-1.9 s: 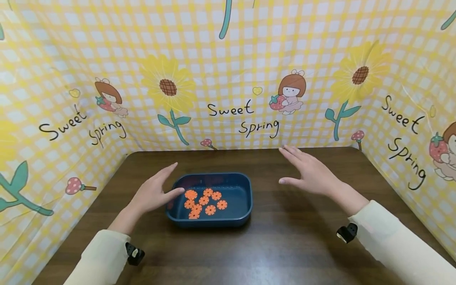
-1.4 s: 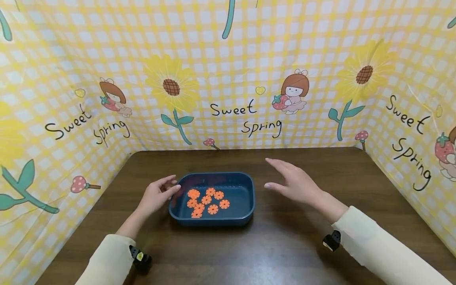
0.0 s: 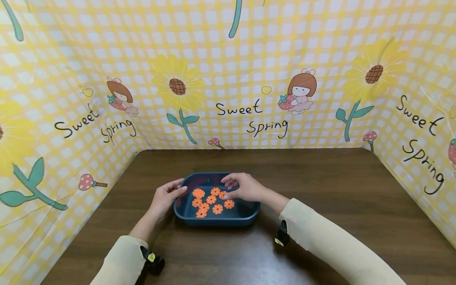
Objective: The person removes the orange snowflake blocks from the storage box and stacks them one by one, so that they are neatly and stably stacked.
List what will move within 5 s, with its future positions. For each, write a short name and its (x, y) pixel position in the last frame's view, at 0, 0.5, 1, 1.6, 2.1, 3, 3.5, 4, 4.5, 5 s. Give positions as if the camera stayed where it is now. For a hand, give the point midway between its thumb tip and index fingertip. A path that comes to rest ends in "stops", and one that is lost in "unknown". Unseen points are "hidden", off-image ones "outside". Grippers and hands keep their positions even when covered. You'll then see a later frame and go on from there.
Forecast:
orange snowflake block: (229, 204) (229, 204) (229, 204) (228, 204) (226, 204) (227, 205) (227, 205) (227, 204) (224, 202) (222, 192)
right hand: (215, 188) (217, 198) (219, 202) (220, 203) (219, 203) (219, 204) (219, 204) (218, 203) (216, 201) (214, 192)

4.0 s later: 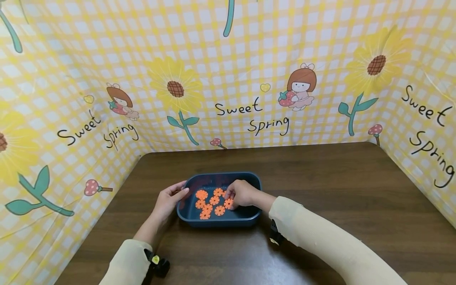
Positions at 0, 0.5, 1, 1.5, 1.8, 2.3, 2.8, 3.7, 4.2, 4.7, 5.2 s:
orange snowflake block: (229, 204) (226, 203) (223, 193) (227, 188) (231, 183) (244, 176) (264, 167) (291, 176) (291, 182) stops
right hand: (221, 203) (218, 202) (216, 193) (221, 187) (225, 181) (238, 175) (257, 168) (283, 176) (284, 182) stops

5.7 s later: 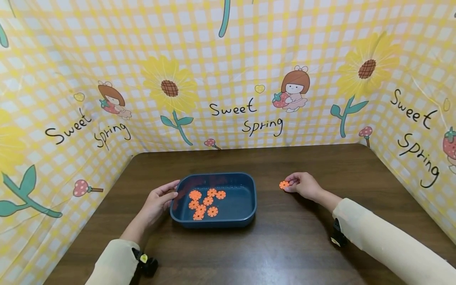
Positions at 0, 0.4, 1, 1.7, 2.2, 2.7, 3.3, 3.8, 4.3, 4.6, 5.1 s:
right hand: (277, 185) (277, 185) (277, 185) (252, 171) (220, 183) (205, 201) (204, 214) (206, 214) (206, 212) stops

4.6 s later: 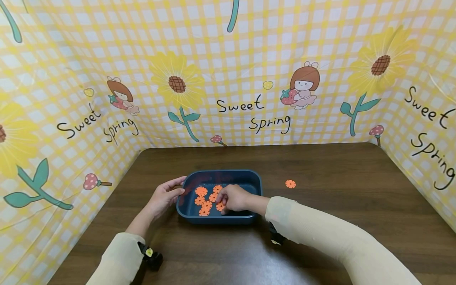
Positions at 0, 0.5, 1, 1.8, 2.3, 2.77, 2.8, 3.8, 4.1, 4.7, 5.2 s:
orange snowflake block: (221, 207) (221, 206) (221, 206) (222, 191) (236, 179) (259, 168) (261, 168) (290, 182) stops
right hand: (212, 207) (212, 206) (210, 206) (212, 192) (227, 179) (250, 169) (251, 169) (280, 182) stops

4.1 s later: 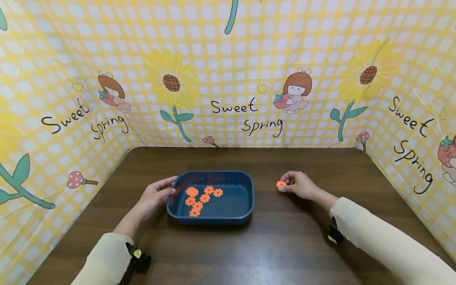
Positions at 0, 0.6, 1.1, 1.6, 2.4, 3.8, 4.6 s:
right hand: (272, 185) (272, 185) (272, 186) (272, 186) (273, 183) (218, 179) (207, 188)

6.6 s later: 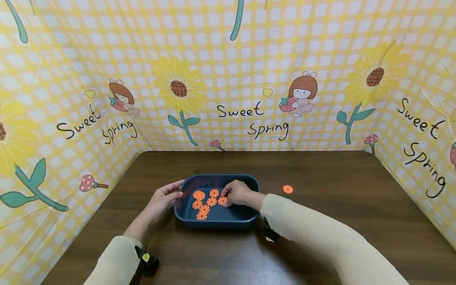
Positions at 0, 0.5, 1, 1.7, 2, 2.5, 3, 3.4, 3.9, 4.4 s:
orange snowflake block: (223, 201) (223, 201) (222, 201) (222, 201) (222, 200) (221, 193) (229, 182) (244, 174) (268, 172) (286, 177)
right hand: (215, 199) (215, 200) (215, 200) (213, 200) (212, 199) (212, 193) (222, 181) (237, 174) (260, 172) (277, 176)

